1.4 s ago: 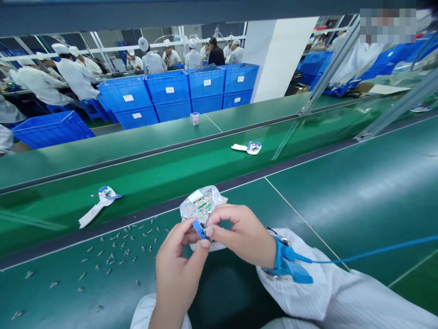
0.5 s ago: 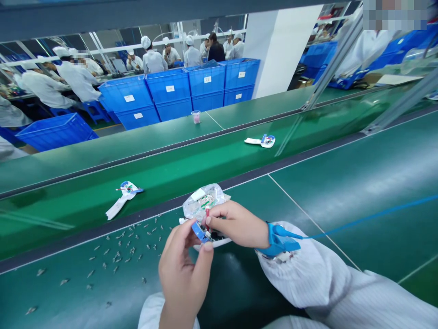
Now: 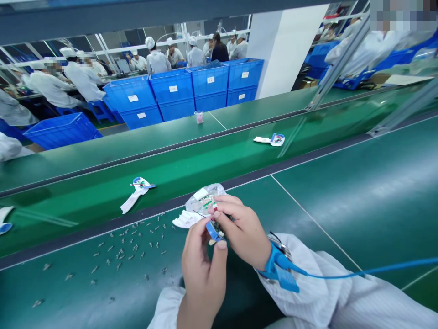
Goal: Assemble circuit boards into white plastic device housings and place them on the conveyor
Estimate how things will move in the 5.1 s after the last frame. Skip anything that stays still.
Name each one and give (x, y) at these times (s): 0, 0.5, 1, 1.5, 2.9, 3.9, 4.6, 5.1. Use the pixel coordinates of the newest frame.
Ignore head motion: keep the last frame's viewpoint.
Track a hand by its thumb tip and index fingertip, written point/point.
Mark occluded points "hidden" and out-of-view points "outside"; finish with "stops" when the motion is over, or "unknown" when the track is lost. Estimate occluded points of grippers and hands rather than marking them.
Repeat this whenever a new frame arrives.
white and blue housing with circuit board: (211, 229) (211, 236) (215, 250) (218, 252) (218, 254) (281, 137) stops
white and blue housing with circuit board: (138, 191) (138, 191) (138, 191) (138, 191) (138, 191) (138, 191) (223, 156) (253, 204)
left hand: (219, 237)/(213, 217) (207, 235)/(204, 214) (208, 241)/(211, 218) (207, 248)/(212, 223) (221, 260)/(211, 230) (221, 218)/(220, 210) (217, 165)/(211, 166) (223, 221)/(230, 205)
right hand: (216, 211)/(210, 221) (216, 219)/(225, 238) (218, 239)/(229, 256) (220, 242)/(239, 261) (228, 251)/(249, 259) (242, 181)/(245, 186) (241, 195)/(243, 200) (269, 180)/(235, 193)

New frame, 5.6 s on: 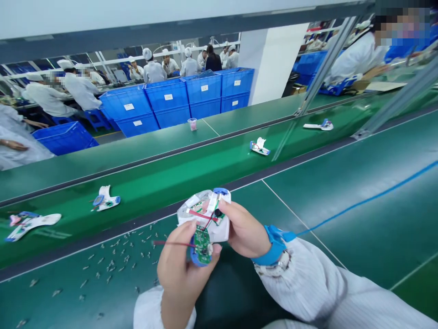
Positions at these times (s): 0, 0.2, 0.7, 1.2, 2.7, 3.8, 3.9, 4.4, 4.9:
white and blue housing with circuit board: (207, 222) (197, 231) (193, 244) (196, 249) (201, 238) (194, 255) stops
left hand: (212, 239)/(197, 223) (196, 241)/(184, 225) (212, 246)/(200, 241) (212, 260)/(198, 240) (206, 233)/(197, 223) (193, 257)/(196, 229) (191, 258)/(196, 229) (191, 259)/(195, 231) (194, 257)/(197, 227)
right hand: (213, 198)/(202, 207) (206, 210)/(200, 208) (200, 244)/(206, 254) (200, 235)/(199, 248) (210, 217)/(203, 228) (204, 244)/(213, 262) (206, 244)/(213, 262) (205, 245)/(217, 265) (208, 246)/(224, 262)

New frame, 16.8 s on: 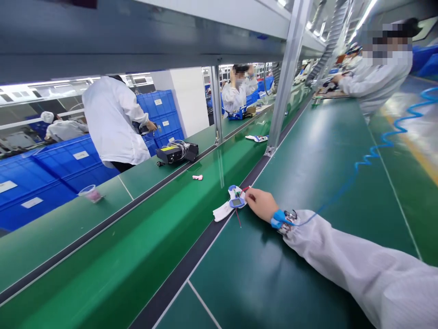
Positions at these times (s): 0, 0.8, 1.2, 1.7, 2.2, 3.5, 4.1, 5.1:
white and blue housing with circuit board: (231, 202) (251, 284) (252, 274) outside hidden hidden hidden hidden
right hand: (246, 197)/(247, 200) (259, 268)/(257, 260) (259, 262)/(260, 260) outside unknown

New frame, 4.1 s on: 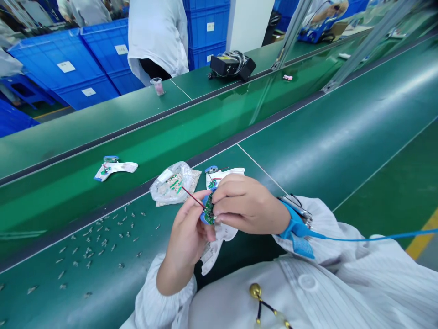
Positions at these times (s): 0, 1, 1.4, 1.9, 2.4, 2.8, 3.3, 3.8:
white and blue housing with circuit board: (215, 230) (194, 238) (183, 237) (182, 241) (187, 242) (198, 228) (201, 219) (209, 231)
left hand: (205, 199)/(211, 194) (184, 222)/(177, 205) (170, 215)/(166, 199) (168, 208)/(171, 200) (174, 202)/(177, 194) (170, 201)/(172, 192) (176, 206)/(176, 187) (177, 214)/(183, 193)
right hand: (214, 213)/(217, 218) (191, 172)/(190, 176) (181, 193)/(172, 195) (182, 214)/(174, 216) (181, 216)/(180, 226) (188, 196)/(191, 212) (190, 199)/(199, 218) (197, 205)/(208, 224)

